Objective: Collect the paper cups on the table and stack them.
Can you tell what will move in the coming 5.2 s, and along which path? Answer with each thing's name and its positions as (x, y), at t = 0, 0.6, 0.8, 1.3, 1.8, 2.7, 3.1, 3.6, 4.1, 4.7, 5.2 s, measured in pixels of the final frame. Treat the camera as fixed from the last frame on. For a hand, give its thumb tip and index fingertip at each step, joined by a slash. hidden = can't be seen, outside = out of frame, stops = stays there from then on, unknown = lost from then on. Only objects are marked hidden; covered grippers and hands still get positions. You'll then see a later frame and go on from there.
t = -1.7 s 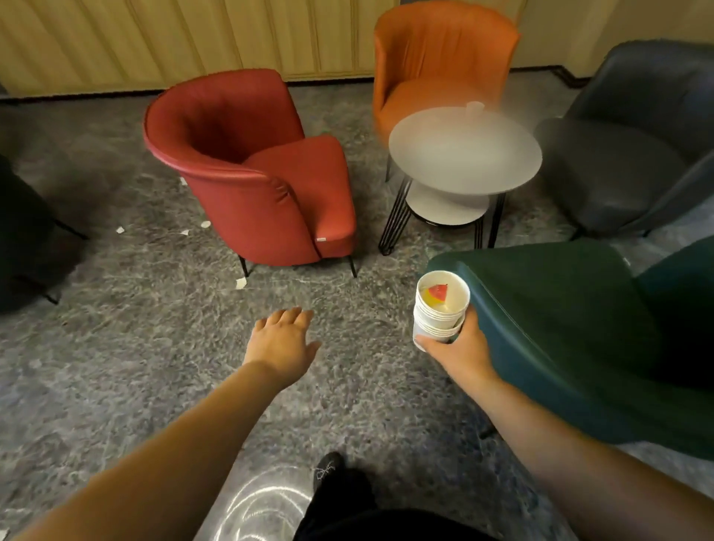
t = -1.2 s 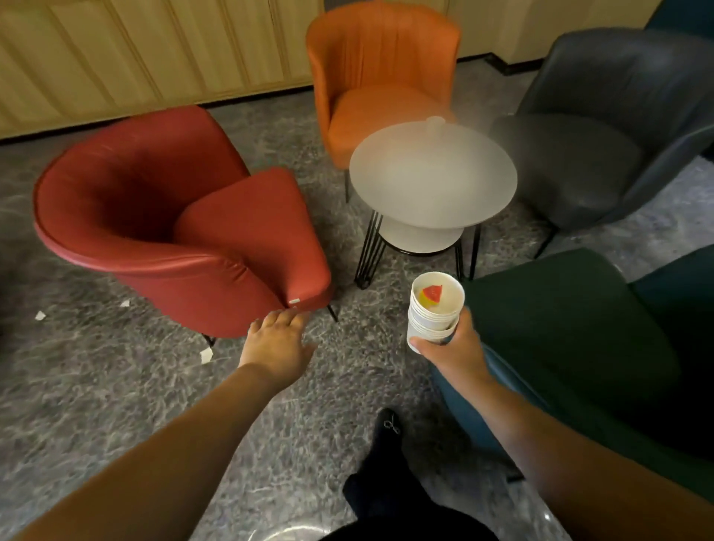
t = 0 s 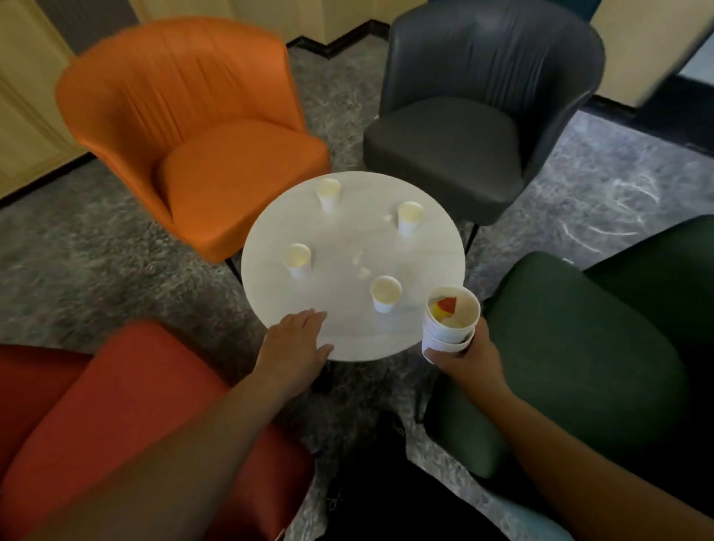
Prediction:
stack of white paper cups: (450, 321) (437, 254) (432, 249) (427, 250) (425, 250) (430, 252) (432, 247) (434, 245) (436, 247) (431, 257) (429, 263)
white paper scrap: (364, 272) (364, 272) (364, 272) (360, 274) (359, 257) (369, 241) hidden hidden hidden hidden hidden
white paper scrap: (357, 258) (357, 258) (357, 258) (357, 258) (359, 256) (368, 241) hidden hidden hidden hidden hidden
white paper scrap: (387, 218) (387, 218) (387, 218) (387, 218) (387, 218) (387, 218) (387, 218) (403, 199) hidden hidden hidden
left hand: (332, 340)/(323, 307) (354, 270)/(356, 253) (361, 271)/(366, 260) (363, 271)/(358, 270) (362, 260)/(358, 254) (381, 248)/(380, 240) (389, 218)/(383, 209) (404, 196)/(398, 196) (401, 210)/(401, 206) (376, 331)/(372, 315) (382, 330)/(375, 326)
right hand: (426, 347)/(448, 321) (419, 274)/(436, 253) (412, 266)/(429, 250) (407, 267)/(422, 250) (406, 266)/(424, 246) (412, 266)/(428, 251) (415, 263)/(429, 245) (418, 262)/(434, 241) (417, 261)/(431, 248) (411, 272)/(428, 254) (409, 282)/(431, 260)

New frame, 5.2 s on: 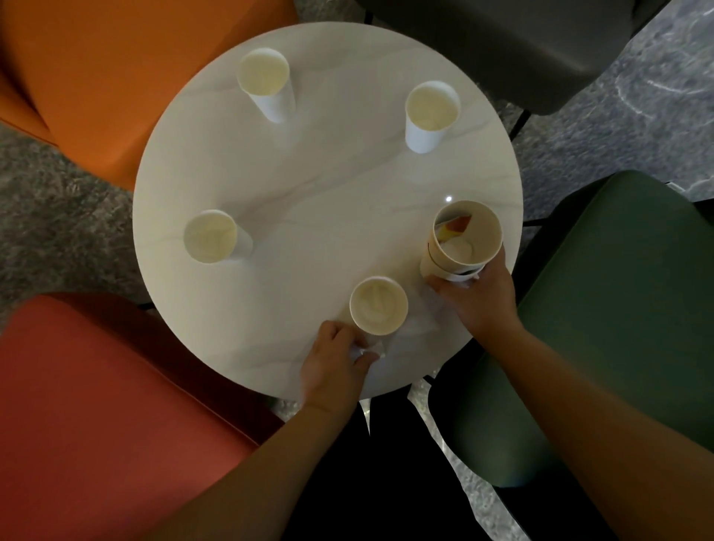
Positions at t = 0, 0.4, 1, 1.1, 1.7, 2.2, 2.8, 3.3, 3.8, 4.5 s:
stack of white paper cups: (462, 240) (459, 240) (440, 236) (431, 233) (399, 218) (400, 207) (421, 193) (452, 189) (472, 191) (504, 109)
white paper cup: (378, 306) (378, 306) (353, 292) (324, 274) (206, 221) (219, 236) (243, 35) (307, 65) (430, 113) (406, 160)
white paper cup: (215, 236) (215, 236) (215, 236) (215, 236) (215, 236) (212, 232) (244, 34) hidden hidden hidden
white paper cup: (268, 83) (268, 83) (268, 83) (268, 83) (268, 83) (268, 83) (268, 83) (311, 71) hidden hidden
white paper scrap: (374, 350) (350, 312) hidden hidden hidden hidden hidden hidden hidden hidden
left hand: (375, 353)/(362, 345) (347, 317)/(338, 321) (328, 277)/(332, 274) (296, 259)/(301, 255) (170, 200)/(178, 204) (195, 214)/(202, 221) (216, 16)/(231, 20) (287, 38)/(288, 35) (411, 87)/(422, 85) (392, 140)/(406, 145)
right hand: (423, 277)/(466, 232) (420, 273)/(463, 230) (403, 269)/(445, 226) (395, 266)/(437, 222) (368, 254)/(408, 205) (361, 233)/(394, 208) (392, 226)/(421, 185) (419, 223)/(452, 178) (438, 216)/(470, 177) (441, 161)/(478, 123)

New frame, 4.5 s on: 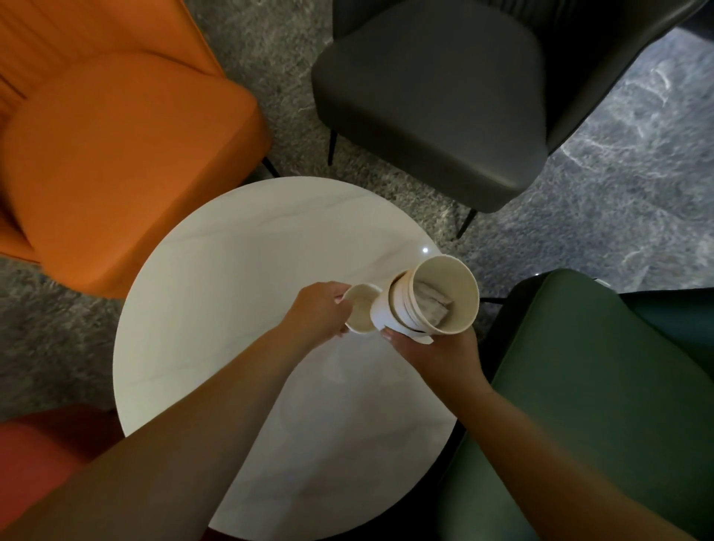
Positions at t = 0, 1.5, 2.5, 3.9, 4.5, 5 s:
stack of white paper cups: (430, 298) (357, 306) (141, 481) hidden hidden hidden
left hand: (347, 297)/(360, 296) (332, 284)/(351, 276) outside/(30, 485) unknown
right hand: (385, 331)/(408, 316) (338, 337)/(361, 291) (150, 540)/(127, 476) unknown

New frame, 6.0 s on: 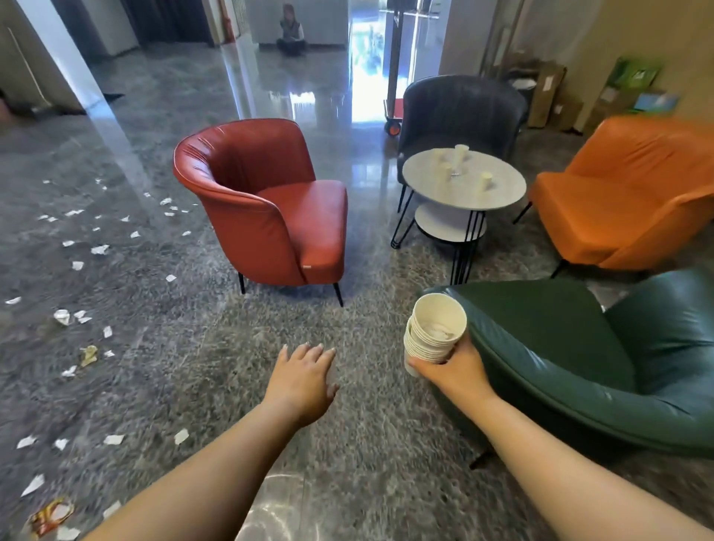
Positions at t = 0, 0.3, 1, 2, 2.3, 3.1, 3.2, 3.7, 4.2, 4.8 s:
stack of white paper cups: (435, 331) (409, 266) (425, 202) (466, 153) (479, 153) (481, 172) (479, 172) (473, 163) stops
white paper cup: (442, 175) (442, 175) (442, 175) (442, 175) (442, 175) (442, 175) (445, 175) (446, 142) (439, 155) (464, 133)
left hand: (339, 377)/(334, 341) (332, 303)/(329, 278) (355, 211)/(358, 197) (416, 149)/(421, 144) (432, 146)/(435, 141) (444, 173)/(456, 163) (444, 174)/(456, 166) (449, 143)/(454, 132) (441, 155)/(446, 146) (468, 135)/(472, 124)
right hand: (407, 361)/(435, 324) (384, 286)/(410, 265) (402, 210)/(427, 201) (447, 158)/(465, 157) (459, 158)/(474, 156) (464, 175)/(480, 172) (461, 175)/(478, 171) (457, 167)/(475, 161) (455, 169)/(473, 169) (457, 169)/(474, 168)

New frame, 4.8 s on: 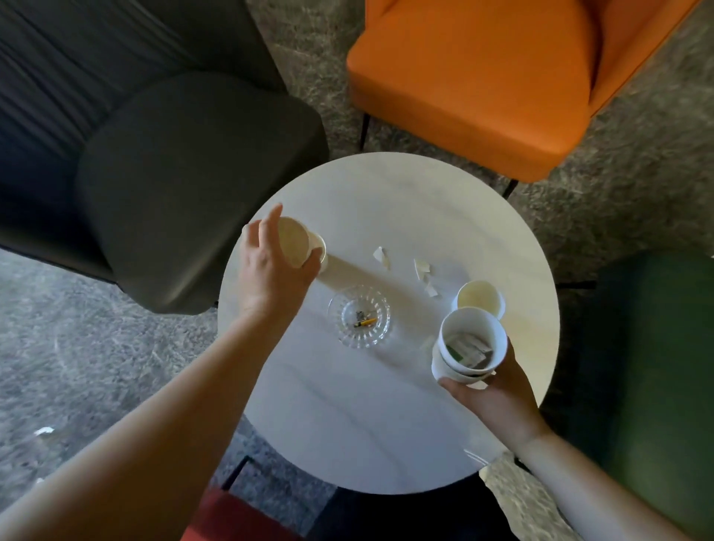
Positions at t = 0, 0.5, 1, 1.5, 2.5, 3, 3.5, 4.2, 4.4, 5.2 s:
stack of white paper cups: (470, 346) (489, 357) (532, 367) (531, 356) (531, 346) (534, 346) (529, 342) (544, 340) stops
white paper cup: (290, 242) (318, 245) (480, 285) (480, 303) stops
white paper scrap: (382, 257) (382, 257) (382, 257) (382, 257) (414, 264) hidden hidden hidden hidden hidden
white paper scrap: (423, 269) (423, 269) (423, 269) (423, 269) (423, 269) (418, 266) (473, 290) hidden hidden hidden
left hand: (318, 248)/(275, 201) (339, 260)/(314, 214) (501, 315)/(486, 245) (479, 322)/(464, 242) (423, 276)/(416, 263) (421, 272)/(413, 259) (477, 290)/(466, 290) (433, 289)/(431, 278) (427, 288)/(426, 289) (431, 348)/(425, 332)
right hand: (440, 384)/(464, 335) (459, 394)/(484, 345) (499, 400)/(522, 353) (496, 392)/(523, 346) (496, 375)/(525, 330) (498, 375)/(527, 330) (495, 372)/(524, 328) (508, 375)/(544, 331) (510, 375)/(546, 332) (515, 379)/(551, 333)

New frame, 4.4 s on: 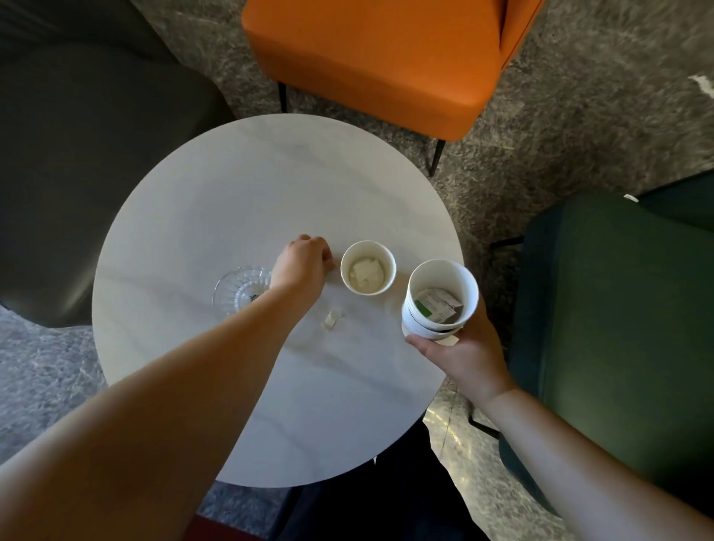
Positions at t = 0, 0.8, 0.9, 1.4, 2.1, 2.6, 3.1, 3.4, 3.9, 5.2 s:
stack of white paper cups: (440, 299) (440, 299) (441, 300) (446, 298) (453, 302) (420, 305) (310, 360) (182, 472) outside outside
white paper cup: (367, 268) (367, 268) (367, 268) (367, 268) (369, 266) (291, 313) (206, 471) outside outside outside
white paper scrap: (331, 319) (331, 319) (328, 315) (334, 273) hidden hidden hidden hidden hidden hidden
left hand: (325, 260)/(326, 261) (332, 323)/(326, 307) (336, 323)/(329, 309) (330, 272)/(324, 277) (380, 297)/(374, 233) (314, 344)/(285, 273) (245, 491)/(167, 438) outside outside outside
right hand: (406, 341)/(438, 289) (410, 344)/(441, 289) (410, 345)/(440, 292) (418, 343)/(446, 287) (423, 346)/(456, 291) (396, 363)/(426, 291) (333, 434)/(313, 336) outside/(180, 449) outside outside

